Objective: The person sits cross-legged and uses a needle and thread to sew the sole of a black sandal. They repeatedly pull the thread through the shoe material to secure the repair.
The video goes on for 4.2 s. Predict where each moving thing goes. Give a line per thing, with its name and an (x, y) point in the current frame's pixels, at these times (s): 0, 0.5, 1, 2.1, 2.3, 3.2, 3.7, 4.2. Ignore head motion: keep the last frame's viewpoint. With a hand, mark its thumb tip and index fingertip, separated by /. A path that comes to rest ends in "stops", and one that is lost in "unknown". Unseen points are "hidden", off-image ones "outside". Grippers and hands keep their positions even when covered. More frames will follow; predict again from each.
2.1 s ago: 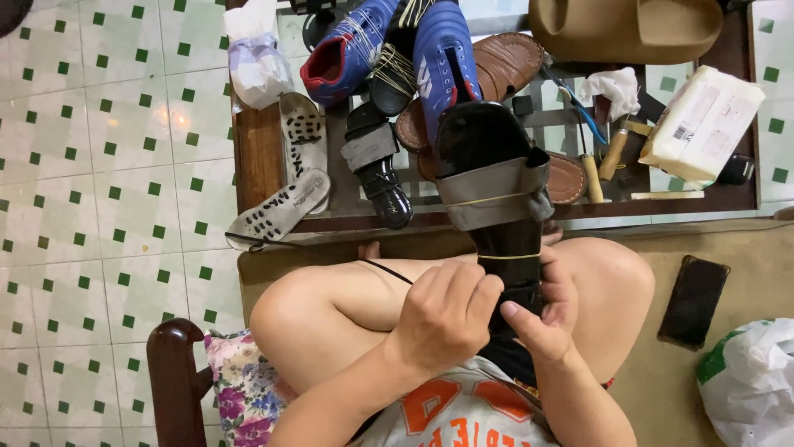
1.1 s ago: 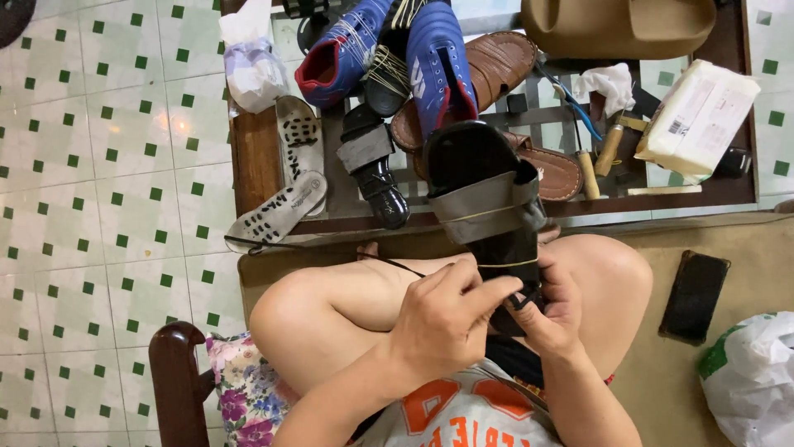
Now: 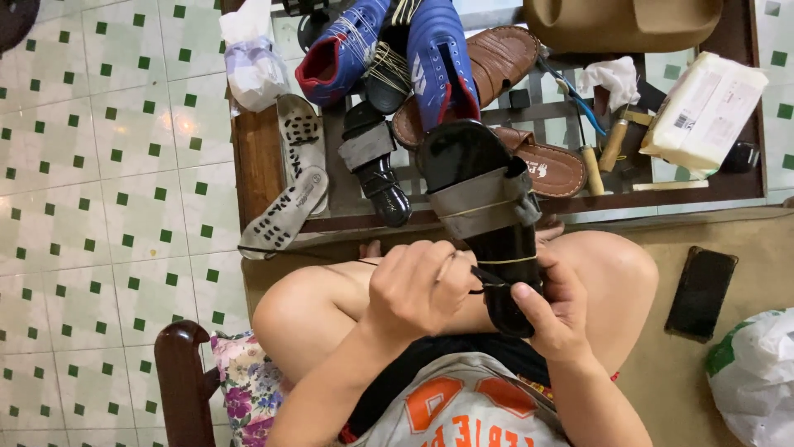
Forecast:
black sandal with grey strap: (484, 223) (481, 231) (480, 230) (540, 207) (538, 212) (503, 216) (486, 221) (479, 212)
thick black thread: (478, 276) (466, 295) (464, 271) (442, 281) (442, 281) (476, 272) (467, 266) (463, 265)
grey insole with black dots: (285, 214) (285, 214) (285, 214) (298, 182) (274, 154) (295, 163) stops
grey insole with black dots: (301, 139) (301, 139) (301, 139) (278, 114) (230, 95) (258, 80) stops
left hand: (457, 256)/(465, 260) (462, 271)/(466, 274) (470, 253)/(457, 260) (288, 176)/(288, 180) (244, 136)/(242, 147) (455, 258)/(455, 251) (485, 273)/(478, 276) (473, 266)/(467, 270)
right hand: (518, 285)/(516, 256) (520, 289)/(514, 263) (520, 285)/(517, 259) (566, 272)/(563, 254) (567, 274)/(562, 253) (528, 284)/(524, 247) (522, 278)/(520, 246) (517, 264)/(513, 235)

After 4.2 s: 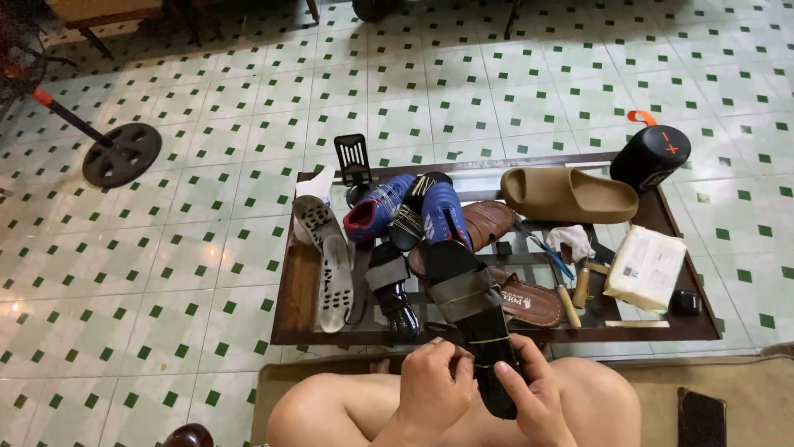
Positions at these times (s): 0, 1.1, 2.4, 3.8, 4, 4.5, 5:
black sandal with grey strap: (471, 320) (483, 312) (487, 334) (492, 334) (493, 334) (493, 343) (483, 338)
thick black thread: (457, 348) (464, 355) (394, 290) (470, 342) (471, 342) (368, 302) (450, 347)
left hand: (466, 358)/(462, 364) (446, 341)/(450, 355) (337, 247)/(337, 260) (484, 368)/(476, 380) (471, 353)/(466, 366) (273, 257)/(278, 272) (365, 344)/(361, 315)
right hand: (502, 363)/(499, 342) (511, 356)/(506, 342) (518, 381)/(512, 364) (523, 384)/(518, 364) stops

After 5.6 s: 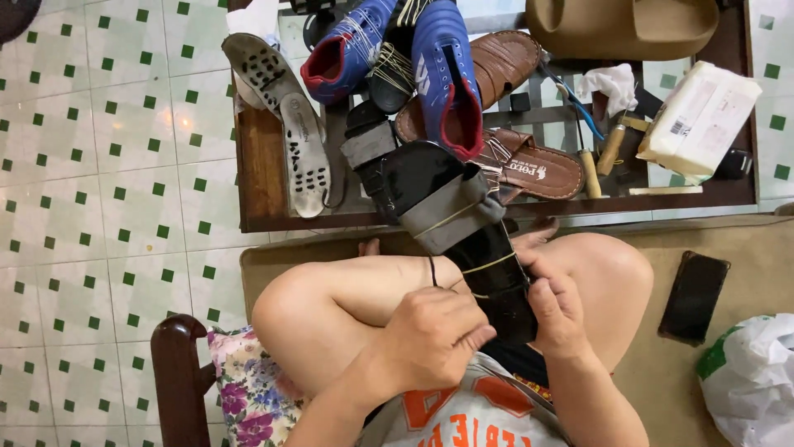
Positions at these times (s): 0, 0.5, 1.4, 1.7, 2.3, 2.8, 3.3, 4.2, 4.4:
black sandal with grey strap: (459, 233) (486, 214) (497, 214) (493, 221) (506, 216) (508, 221) (493, 229) (496, 231) (507, 235)
thick black thread: (433, 273) (416, 287) (477, 253) (494, 298) (523, 297) (541, 301) (515, 291) (514, 279) (464, 256)
left hand: (491, 325)/(475, 333) (491, 320)/(488, 315) (475, 282)/(494, 284) (480, 294)/(490, 292) (490, 296)/(508, 299) (508, 291)/(528, 290) (504, 292)/(501, 301) (506, 280)/(507, 274) (388, 175)/(400, 171)
right hand: (542, 284)/(511, 257) (509, 295)/(513, 250) (509, 299)/(521, 244) (510, 302)/(524, 242) (521, 289)/(535, 249) (533, 296)/(540, 253) (539, 295)/(531, 260) (539, 289)/(538, 254) (545, 287)/(542, 260)

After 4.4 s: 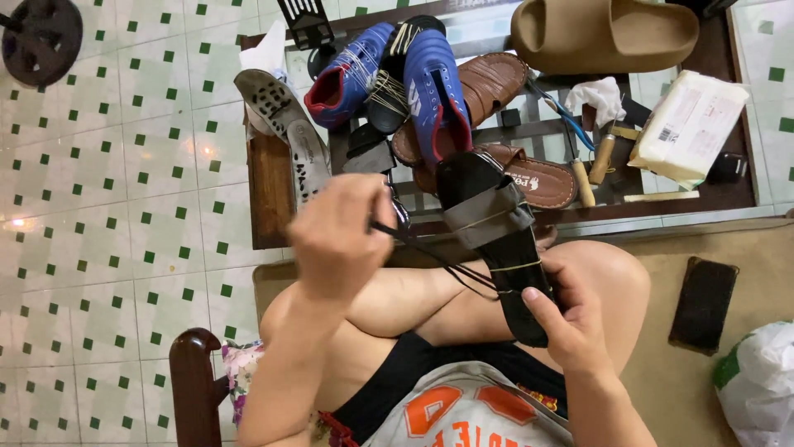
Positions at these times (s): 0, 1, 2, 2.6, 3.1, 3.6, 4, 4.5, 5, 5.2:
black sandal with grey strap: (494, 242) (578, 201) (522, 207) (512, 200) (514, 198) (506, 208) (500, 212) (499, 219) stops
thick black thread: (440, 258) (222, 283) (506, 273) (451, 276) (455, 276) (481, 264) (496, 290) (508, 289) (519, 291) (519, 290)
left hand: (370, 187)/(378, 182) (140, 302)/(102, 271) (503, 267)/(497, 287) (507, 307)/(494, 329) (504, 317)/(506, 318) (475, 290)/(497, 277) (473, 272)/(490, 277) (481, 286)/(492, 288) (503, 287)/(508, 280) (504, 283)/(515, 276)
right hand: (531, 291)/(529, 264) (584, 257)/(591, 234) (542, 270)/(550, 240) (512, 289)/(527, 237) (522, 296)/(531, 235) (511, 294)/(530, 236) (501, 298)/(530, 232) (510, 291)/(524, 255) (520, 285)/(526, 258) (515, 286)/(522, 256)

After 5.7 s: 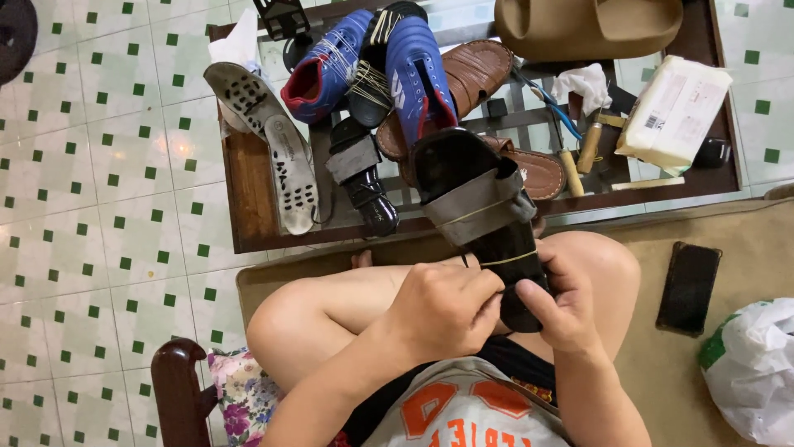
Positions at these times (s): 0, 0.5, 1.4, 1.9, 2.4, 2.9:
black sandal with grey strap: (484, 225) (489, 228) (500, 225) (498, 228) (489, 235) (489, 233)
thick black thread: (469, 262) (480, 264) (479, 264) (473, 257) (432, 245) (430, 231)
left hand: (499, 289)/(488, 299) (457, 257)/(466, 257) (480, 273)/(493, 262) (484, 266)/(494, 267) (383, 217)/(391, 216) (392, 227)/(400, 233)
right hand: (520, 289)/(519, 256) (522, 286)/(521, 265) (532, 287)/(529, 270) (528, 287)/(523, 270) stops

